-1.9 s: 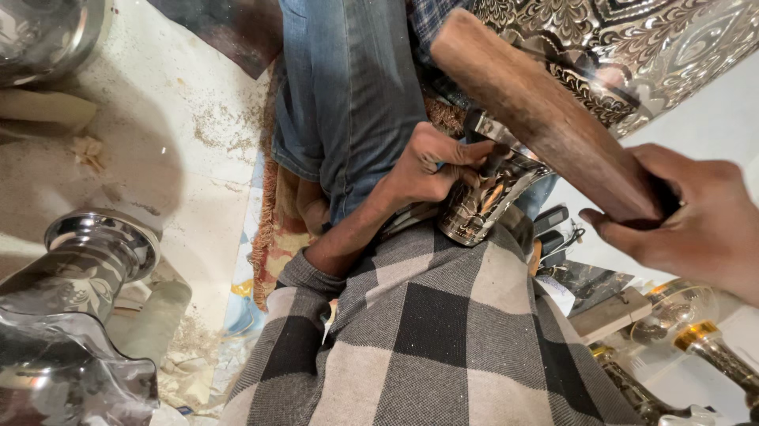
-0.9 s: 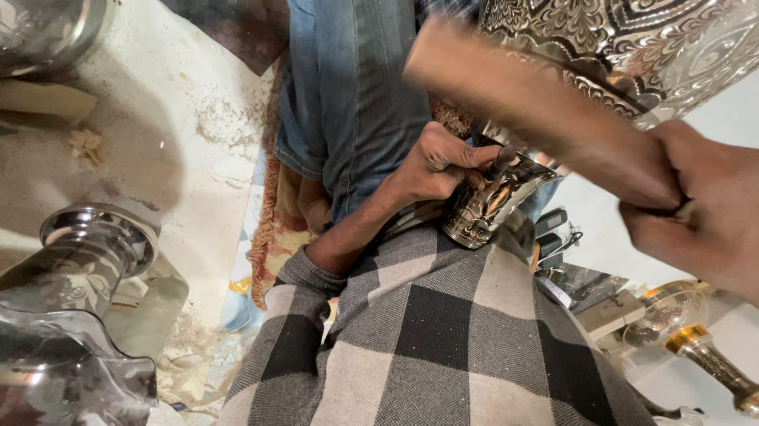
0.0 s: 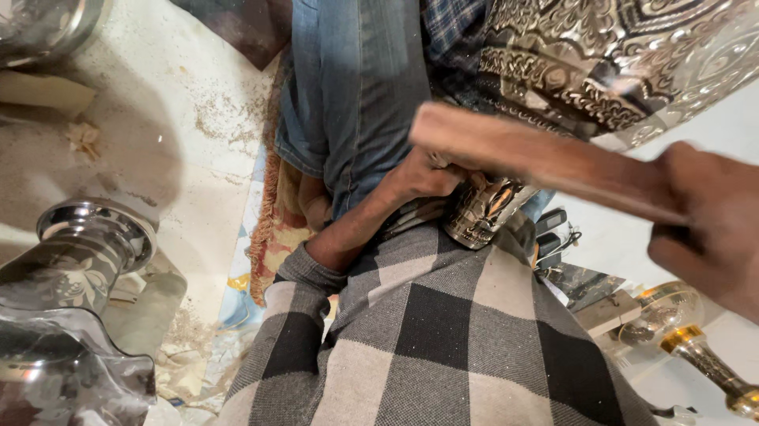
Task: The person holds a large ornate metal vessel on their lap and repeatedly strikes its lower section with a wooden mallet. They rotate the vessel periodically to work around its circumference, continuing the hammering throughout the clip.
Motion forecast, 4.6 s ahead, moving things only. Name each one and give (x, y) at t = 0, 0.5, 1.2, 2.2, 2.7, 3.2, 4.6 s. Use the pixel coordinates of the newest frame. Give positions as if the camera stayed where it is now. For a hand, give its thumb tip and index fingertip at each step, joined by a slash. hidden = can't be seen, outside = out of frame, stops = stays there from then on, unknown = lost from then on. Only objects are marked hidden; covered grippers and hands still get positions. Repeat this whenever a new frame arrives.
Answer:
wooden mallet stick: (548, 162) (554, 150) (577, 105) (551, 122) (557, 134) (560, 122) (552, 119)
large ornate engraved metal vessel: (587, 65) (589, 63) (619, 55) (595, 57) (592, 61) (593, 53) (596, 52)
left hand: (473, 177)/(511, 147) (466, 171)/(513, 153) (485, 149)/(532, 128) (485, 150)/(528, 144) (488, 153)/(525, 140) (482, 145)/(520, 137) (475, 158)/(523, 140)
right hand: (668, 246)/(665, 203) (658, 238)/(657, 201) (590, 218)/(616, 190) (658, 221)/(664, 181) (652, 230)/(651, 192) (645, 222)/(659, 191) (648, 218)/(658, 182)

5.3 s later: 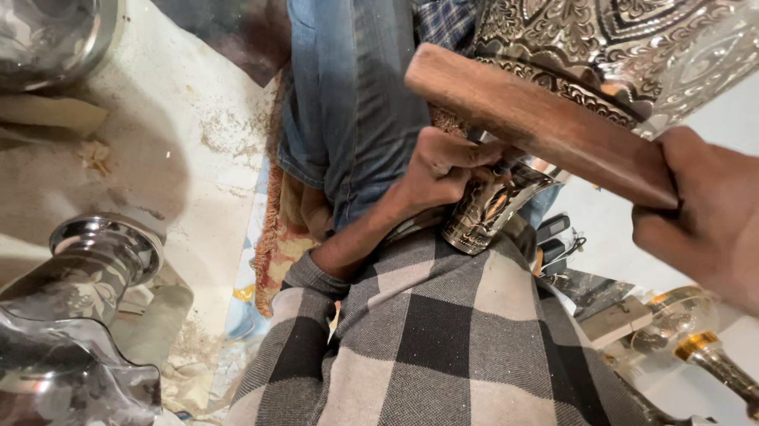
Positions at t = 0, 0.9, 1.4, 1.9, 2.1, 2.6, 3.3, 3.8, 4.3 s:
wooden mallet stick: (543, 128) (665, 108) (560, 122) (549, 126) (540, 142) (577, 134) (538, 162) (633, 136) (519, 148)
large ornate engraved metal vessel: (584, 62) (559, 78) (593, 59) (587, 57) (574, 63) (594, 48) (564, 70) (541, 77) (502, 86)
small metal chisel: hidden (519, 168) (523, 166) (521, 169) (519, 170) (517, 172) (473, 144) (438, 122) (424, 156)
left hand: (475, 157)/(511, 142) (465, 179)/(519, 152) (471, 183)/(519, 151) (471, 179)/(533, 146) (471, 179)/(530, 151) (464, 173)/(520, 153) (462, 177)/(498, 162) (447, 152)/(455, 114) (428, 166)/(436, 138)
right hand: (644, 226)/(657, 187) (624, 198)/(650, 187) (614, 221)/(629, 174) (626, 239)/(631, 200) (626, 238)/(641, 201) (622, 240)/(641, 205) (622, 242)/(635, 201) (532, 203)/(542, 206) (490, 210)/(504, 204)

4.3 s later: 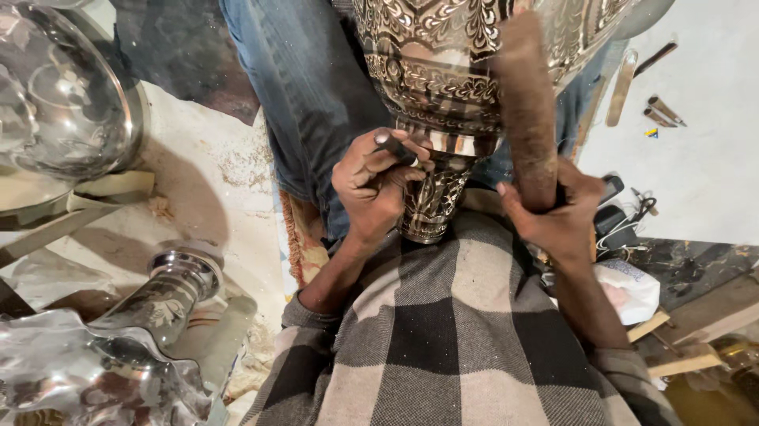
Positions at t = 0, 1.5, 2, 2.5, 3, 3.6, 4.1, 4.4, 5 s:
wooden mallet stick: (528, 112) (421, 119) (448, 140) (462, 134) (485, 146) (540, 126) (550, 157) (598, 177) (552, 182)
large ornate engraved metal vessel: (463, 59) (494, 37) (492, 47) (495, 49) (492, 57) (497, 44) (496, 58) (493, 60) (500, 67)
small metal chisel: (401, 150) (429, 172) hidden hidden hidden (487, 172) (483, 184) (483, 189) (478, 197)
left hand: (411, 159)/(404, 131) (426, 173)/(432, 161) (433, 182)/(443, 171) (442, 180)/(448, 164) (438, 186)/(452, 170) (440, 200)/(469, 162) (438, 198)/(480, 172) (447, 199)/(480, 170) (449, 208)/(480, 183)
right hand: (507, 188)/(525, 178) (614, 183)/(600, 128) (624, 192)/(618, 141) (615, 184)/(600, 129) (620, 190)/(615, 146) (596, 200)/(604, 171) (605, 230)/(612, 205) (616, 233)/(619, 205) (604, 234)/(620, 226)

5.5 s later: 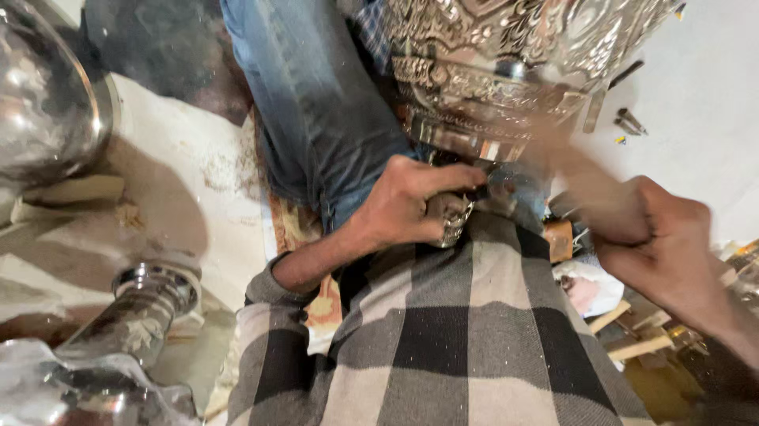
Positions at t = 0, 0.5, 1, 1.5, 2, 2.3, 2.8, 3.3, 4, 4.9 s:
wooden mallet stick: (584, 178) (560, 118) (676, 115) (590, 146) (534, 149) (528, 147) (537, 78) (487, 107) (479, 117) (470, 143)
large ornate engraved metal vessel: (504, 57) (495, 53) (510, 44) (513, 40) (520, 38) (516, 38) (555, 13) (525, 28) (528, 31) (534, 35)
small metal chisel: (484, 192) (501, 169) (514, 176) (512, 178) (483, 173) (479, 169) (471, 162) (453, 160) (441, 166) (348, 150)
left hand: (452, 204)/(474, 176) (446, 175)/(494, 153) (458, 176)/(505, 159) (456, 172)/(506, 159) (451, 181)/(485, 162) (438, 191)/(485, 143) (440, 178)/(458, 153) (436, 181)/(450, 152) (439, 180)/(447, 162) (440, 189)/(446, 175)
right hand: (601, 237)/(616, 212) (549, 221)/(568, 205) (598, 218)/(609, 193) (607, 222)/(624, 194) (605, 219)/(615, 184) (612, 210)/(623, 181) (622, 195)/(624, 144) (630, 187)/(628, 147) (636, 156)/(619, 109) (618, 162)/(603, 124)

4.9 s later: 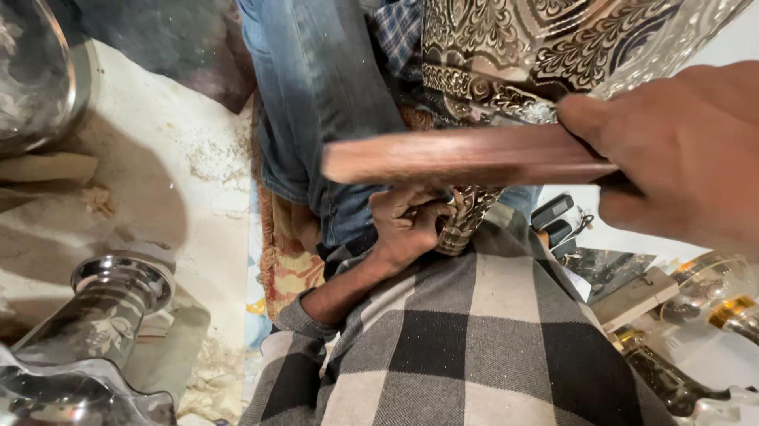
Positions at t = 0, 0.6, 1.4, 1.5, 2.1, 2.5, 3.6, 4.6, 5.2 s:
wooden mallet stick: (472, 156) (501, 221) (512, 182) (555, 186) (458, 178) (418, 164) (434, 257) (467, 198) (472, 195)
large ornate engraved metal vessel: (536, 59) (527, 59) (467, 76) (461, 77) (432, 80) (427, 72) (386, 71) (390, 74) (406, 78)
small metal chisel: (345, 151) (284, 136) (401, 177) (396, 180) (382, 212) hidden hidden hidden hidden
left hand: (433, 197)/(442, 184) (307, 142)/(284, 125) (409, 197)/(412, 171) (405, 195)/(406, 171) (385, 205)/(379, 196) (375, 200)/(367, 204) (356, 203)/(352, 201) (361, 204)/(359, 198) (372, 203)/(368, 196)
right hand: (610, 186)/(598, 150) (580, 235)/(596, 223) (499, 196)/(519, 186) (500, 189)/(511, 186) (515, 205)/(532, 174) (547, 221)/(555, 185) (545, 241)/(566, 203) (542, 222)/(569, 192) (545, 218)/(572, 187)

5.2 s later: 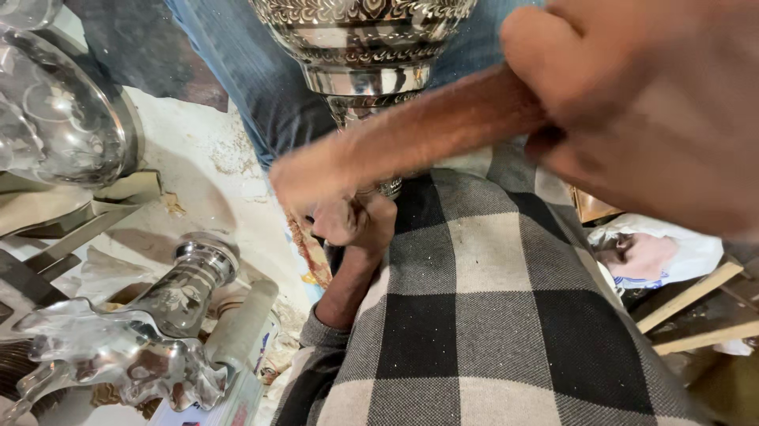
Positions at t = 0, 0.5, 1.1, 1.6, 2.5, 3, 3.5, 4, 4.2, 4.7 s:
wooden mallet stick: (415, 135) (398, 124) (287, 75) (429, 68) (402, 106) (356, 158) (331, 182) (385, 102) (384, 108) (351, 132)
large ornate engraved metal vessel: (365, 24) (365, 20) (395, 156) (361, 7) (346, 13) (342, 9) stops
small metal chisel: hidden hidden (359, 166) (353, 149) hidden hidden hidden hidden hidden hidden
left hand: (367, 167)/(362, 161) (351, 162)/(350, 185) (360, 164)/(354, 158) (356, 145)/(337, 129) (340, 143)/(336, 160) (346, 148)/(343, 149) (358, 168)/(341, 152) (350, 149)/(334, 131) (349, 148)/(333, 149) (343, 160)/(345, 151)
right hand: (531, 143)/(541, 90) (531, 124)/(534, 70) (501, 136)/(484, 73) (534, 101)/(535, 69) (535, 93)/(547, 60) (505, 118)/(507, 82) (487, 124)/(490, 67) (510, 90)/(508, 35) (506, 85)/(512, 34) (499, 105)/(501, 43)

